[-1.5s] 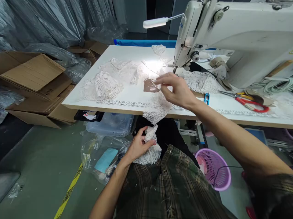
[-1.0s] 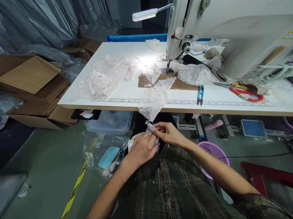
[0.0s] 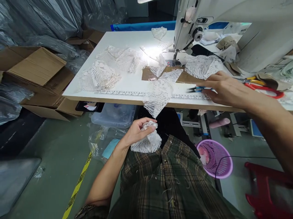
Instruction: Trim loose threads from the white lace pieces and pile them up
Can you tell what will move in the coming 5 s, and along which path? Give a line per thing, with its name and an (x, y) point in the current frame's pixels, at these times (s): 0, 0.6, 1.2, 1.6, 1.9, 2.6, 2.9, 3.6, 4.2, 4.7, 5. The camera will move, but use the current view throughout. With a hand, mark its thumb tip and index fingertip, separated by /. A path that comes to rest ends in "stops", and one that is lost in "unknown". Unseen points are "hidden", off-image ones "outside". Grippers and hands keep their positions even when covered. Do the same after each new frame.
blue thread snips: (199, 89) (157, 121) (168, 119) (176, 118) (181, 117) (170, 130) (173, 132) hidden hidden (167, 129) (168, 128)
stack of white lace pieces: (147, 140) (147, 137) (146, 138) (139, 137) (139, 137) (139, 137) (139, 137) (148, 143) stops
white lace piece: (156, 100) (156, 100) (156, 100) (157, 96) (154, 139) (152, 157) (156, 139) (158, 135) (157, 136) (160, 137) (161, 136)
white lace piece: (171, 77) (171, 77) (171, 77) (171, 77) (171, 95) (160, 114) stops
left hand: (157, 128)/(156, 124) (155, 126)/(155, 126) (155, 126)/(154, 129) (158, 111)/(153, 114) (162, 134)/(160, 141) (164, 141)/(159, 161) (158, 140)/(156, 137) (157, 132)/(157, 132) (157, 133)/(156, 135) (153, 137)/(153, 124) (146, 136)/(147, 127)
right hand: (200, 93)/(195, 92) (162, 120)/(159, 128) (156, 124)/(159, 131) (168, 116)/(171, 126) (174, 115)/(170, 127) (161, 133)/(164, 137) (163, 137)/(163, 138) (165, 128)/(162, 137) (159, 129)/(161, 137) (160, 132)/(162, 135) (162, 131)/(163, 135)

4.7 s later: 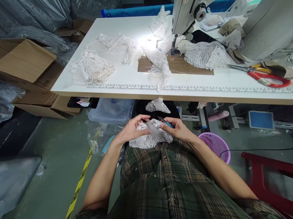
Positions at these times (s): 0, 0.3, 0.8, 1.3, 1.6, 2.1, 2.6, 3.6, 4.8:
blue thread snips: (166, 123) (167, 123) (168, 114) (160, 127) (161, 127) (159, 128) (160, 127) (159, 126) (158, 121)
white lace piece: (159, 131) (160, 131) (161, 123) (150, 130) (152, 135) (145, 134) (145, 134) (145, 133) hidden
left hand: (152, 132)/(151, 119) (145, 132)/(145, 122) (148, 135)/(152, 122) (150, 132)/(148, 133) (150, 134)/(148, 134) (149, 129)/(144, 127) (145, 129)/(141, 129) (147, 127)/(141, 118) (133, 131)/(133, 130)
right hand: (159, 126)/(161, 130) (160, 126)/(162, 129) (160, 117)/(160, 117) (152, 131)/(151, 130) (151, 132)/(150, 130) (150, 132)/(151, 132) (151, 130)/(152, 131) (150, 127)/(149, 128) (157, 124)/(157, 125)

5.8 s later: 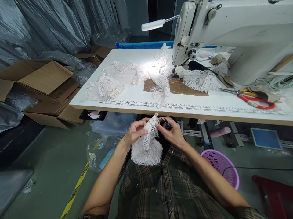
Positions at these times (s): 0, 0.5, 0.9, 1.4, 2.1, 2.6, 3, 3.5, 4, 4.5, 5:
blue thread snips: (167, 125) (168, 155) (169, 147) (156, 134) (164, 132) (167, 140) (171, 147) (172, 137) (181, 124) (190, 111) (200, 96)
stack of white lace pieces: (146, 153) (146, 153) (147, 154) (147, 153) (147, 151) (142, 144) (146, 153) (149, 153) (149, 151) (149, 151) (151, 153)
white lace piece: (150, 131) (153, 159) (152, 149) (151, 148) hidden hidden hidden hidden hidden hidden hidden
white lace piece: (162, 96) (162, 96) (162, 96) (162, 96) (162, 96) (154, 136) (158, 157) (161, 150) (157, 147) (157, 147) (161, 150)
left hand: (149, 132)/(148, 133) (144, 156)/(157, 147) (156, 145)/(156, 144) (154, 141)/(156, 142) (156, 132)/(152, 125) (157, 154)/(156, 161) (157, 137)/(159, 133) (161, 140)/(160, 139) (159, 137)/(158, 138) (161, 137)/(159, 138) (164, 137)/(165, 138)
right hand: (156, 126)/(156, 122) (162, 161)/(159, 162) (162, 149)/(162, 151) (157, 135)/(157, 143) (165, 134)/(162, 139) (158, 143)/(161, 143) (165, 149)/(166, 155) (168, 139)/(165, 142) (165, 131)/(162, 136) (171, 131)/(166, 132) (168, 138)/(163, 129)

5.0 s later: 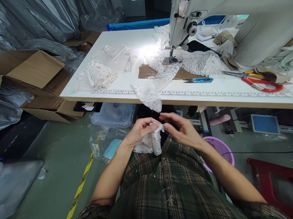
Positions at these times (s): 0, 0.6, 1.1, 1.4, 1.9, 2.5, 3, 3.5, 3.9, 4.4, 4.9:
stack of white lace pieces: (147, 142) (146, 140) (145, 141) (144, 142) (144, 141) (144, 141) (144, 140) (145, 143) (146, 139) (147, 140) (91, 94)
white lace piece: (157, 139) (161, 120) (146, 136) (145, 137) (144, 135) (145, 136) (146, 133) hidden hidden hidden hidden
left hand: (160, 125)/(161, 127) (146, 135)/(149, 129) (149, 134)/(148, 131) (146, 137)/(145, 137) (146, 133)/(144, 133) (145, 131)/(140, 121) (144, 130)/(139, 117) (143, 144)/(145, 130) (141, 137)/(135, 130) (140, 140)/(137, 142) (81, 78)/(77, 74)
right hand: (164, 127)/(159, 117) (162, 116)/(163, 113) (151, 136)/(149, 135) (152, 139)/(152, 140) (152, 133)/(153, 133) (152, 131)/(155, 129) (149, 127)/(151, 125) (153, 141)/(152, 137) (159, 130)/(157, 127) (160, 129)/(156, 128) (157, 129)/(153, 130)

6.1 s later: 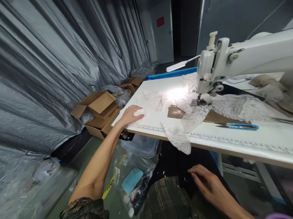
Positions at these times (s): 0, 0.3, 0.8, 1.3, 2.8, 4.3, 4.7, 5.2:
blue thread snips: (239, 127) (239, 127) (228, 131) (202, 156) hidden (190, 154) (202, 176) (209, 203)
white lace piece: (178, 136) (178, 136) (182, 138) (175, 148) (165, 174) (169, 170) (160, 165) (177, 179)
white lace piece: (195, 117) (195, 117) (195, 117) (195, 117) (195, 117) (180, 149) (189, 166) (184, 198)
left hand: (143, 116)/(142, 110) (146, 119)/(146, 112) (181, 139)/(184, 133) (165, 156)/(168, 155) (172, 171)/(173, 171) (172, 167)/(172, 168) (172, 161)/(172, 155) (192, 193)/(186, 190)
right hand: (193, 175)/(186, 174) (239, 141)/(231, 129) (225, 134)/(226, 134) (188, 152)/(189, 157) (178, 168)/(178, 179) (181, 150)/(182, 153) (193, 171)/(192, 169) (193, 202)/(195, 204)

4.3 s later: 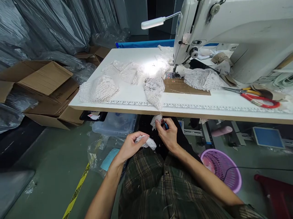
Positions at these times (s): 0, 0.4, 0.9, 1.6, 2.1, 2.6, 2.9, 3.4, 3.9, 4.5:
blue thread snips: (165, 124) (175, 139) (179, 157) (162, 139) (158, 137) (162, 141) (165, 143) (172, 136) (161, 138) (162, 144)
white lace piece: (146, 141) (137, 138) (154, 146) (149, 152) (148, 152) (148, 154) (148, 154) (141, 149) (148, 153) (148, 149)
white lace piece: (157, 121) (165, 133) (161, 158) (158, 148) (157, 147) (154, 149) (157, 151) (162, 147) (158, 149) (159, 155)
left hand: (150, 138)/(149, 139) (149, 132)/(149, 128) (167, 153)/(162, 152) (158, 145)/(157, 145) (156, 145)/(157, 145) (158, 147)/(157, 149) (158, 145)/(158, 144) (148, 144)/(147, 136) (157, 148)/(154, 149) (156, 150)/(152, 149)
right hand: (158, 121)/(158, 125) (168, 137)/(166, 135) (168, 159)/(168, 160) (165, 139)/(163, 147) (161, 138)/(160, 145) (158, 140)/(161, 147) (157, 149)/(159, 147) (165, 139)/(166, 142) (153, 140)/(153, 141) (156, 146)/(154, 148)

